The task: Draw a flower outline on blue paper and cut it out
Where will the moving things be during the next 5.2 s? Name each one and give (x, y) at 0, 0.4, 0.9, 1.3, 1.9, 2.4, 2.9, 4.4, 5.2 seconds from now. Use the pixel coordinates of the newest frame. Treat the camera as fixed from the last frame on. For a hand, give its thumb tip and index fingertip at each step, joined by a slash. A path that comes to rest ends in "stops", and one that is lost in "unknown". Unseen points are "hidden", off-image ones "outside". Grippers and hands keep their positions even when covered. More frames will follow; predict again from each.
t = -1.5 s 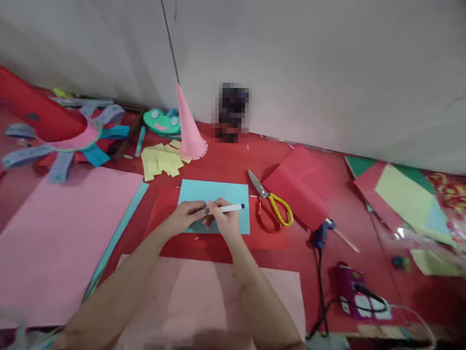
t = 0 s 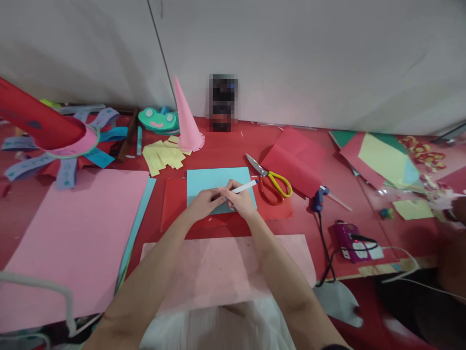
white marker pen: (242, 189) (244, 190) (246, 189) (237, 181) (239, 183) (239, 182) (239, 191) (244, 187) (239, 191)
clear marker cap: (222, 197) (224, 197) (222, 185) (220, 184) (223, 187) (223, 188) (229, 200) (231, 195) (226, 200)
left hand: (230, 197)/(227, 205) (228, 197)/(220, 208) (222, 187)/(223, 189) (222, 186)/(223, 187) (222, 190)/(224, 193) (221, 191)/(222, 193) (215, 186)/(216, 175) (200, 180)/(200, 168) (207, 189)/(196, 174)
right hand: (219, 189)/(229, 196) (224, 185)/(231, 196) (240, 175)/(238, 163) (237, 175)/(238, 176) (232, 180)/(239, 183) (230, 180)/(236, 182) (235, 185)/(239, 181) (241, 182)/(242, 173) (235, 188)/(240, 177)

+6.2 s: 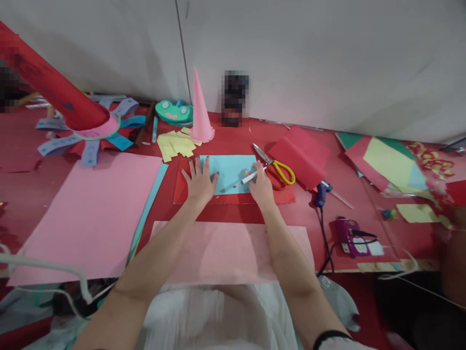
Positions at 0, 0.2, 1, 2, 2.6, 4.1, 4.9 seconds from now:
white marker pen: (249, 178) (248, 179) (248, 180) (247, 181) (248, 180) (282, 178) (255, 192)
clear marker cap: (237, 185) (236, 189) (237, 190) (238, 189) (238, 190) (277, 189) (248, 206)
left hand: (215, 173)/(206, 158) (216, 176)/(213, 162) (219, 178)/(219, 162) (224, 181)/(224, 166) (223, 181)/(228, 179) (216, 188)/(222, 178) (204, 177)/(211, 168)
right hand: (247, 172)/(249, 164) (247, 175)/(247, 169) (247, 176)/(244, 170) (247, 176)/(244, 170) (248, 176)/(244, 169) (278, 161)/(275, 162) (252, 188)/(247, 182)

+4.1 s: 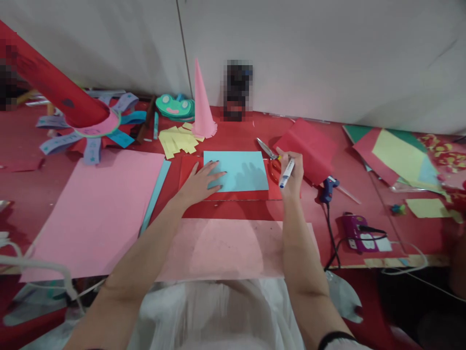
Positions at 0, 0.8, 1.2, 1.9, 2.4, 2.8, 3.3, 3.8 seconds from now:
white marker pen: (288, 173) (258, 188) (260, 188) (248, 177) (238, 182) (239, 183) (235, 184) (233, 185)
clear marker cap: (282, 185) (252, 202) (253, 202) (269, 176) (255, 176) (256, 181) (250, 179) (248, 180)
left hand: (219, 185)/(225, 174) (207, 174)/(214, 164) (216, 189)/(220, 179) (214, 190)/(221, 168) (214, 189)/(222, 178) (213, 189)/(221, 180) (209, 185)/(221, 180) (208, 185)/(220, 180)
right hand: (284, 156)/(280, 157) (256, 184)/(250, 178) (255, 182)/(253, 178) (232, 167)/(227, 180) (219, 176)/(229, 186) (221, 176)/(231, 187) (215, 180)/(225, 190) (213, 184)/(224, 191)

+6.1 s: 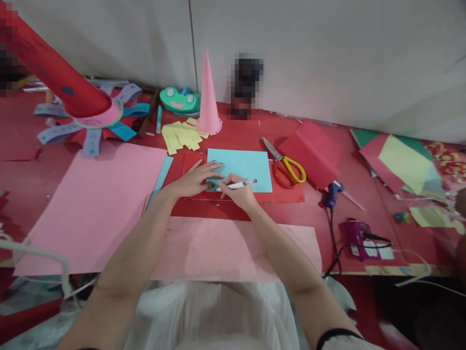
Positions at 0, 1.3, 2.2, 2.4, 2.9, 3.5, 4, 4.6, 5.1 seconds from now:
white marker pen: (237, 186) (239, 185) (238, 185) (239, 185) (241, 184) (241, 184) (244, 183) stops
clear marker cap: (252, 182) (254, 182) (254, 183) (255, 183) (256, 181) (256, 180) (260, 180) (265, 179) (262, 177)
right hand: (218, 182)/(227, 190) (219, 179)/(229, 189) (220, 180)/(229, 189) (222, 179)/(231, 188) (222, 178)/(232, 189) (224, 178)/(234, 188) (227, 177)/(235, 187) (232, 171)/(238, 185) (228, 172)/(237, 185)

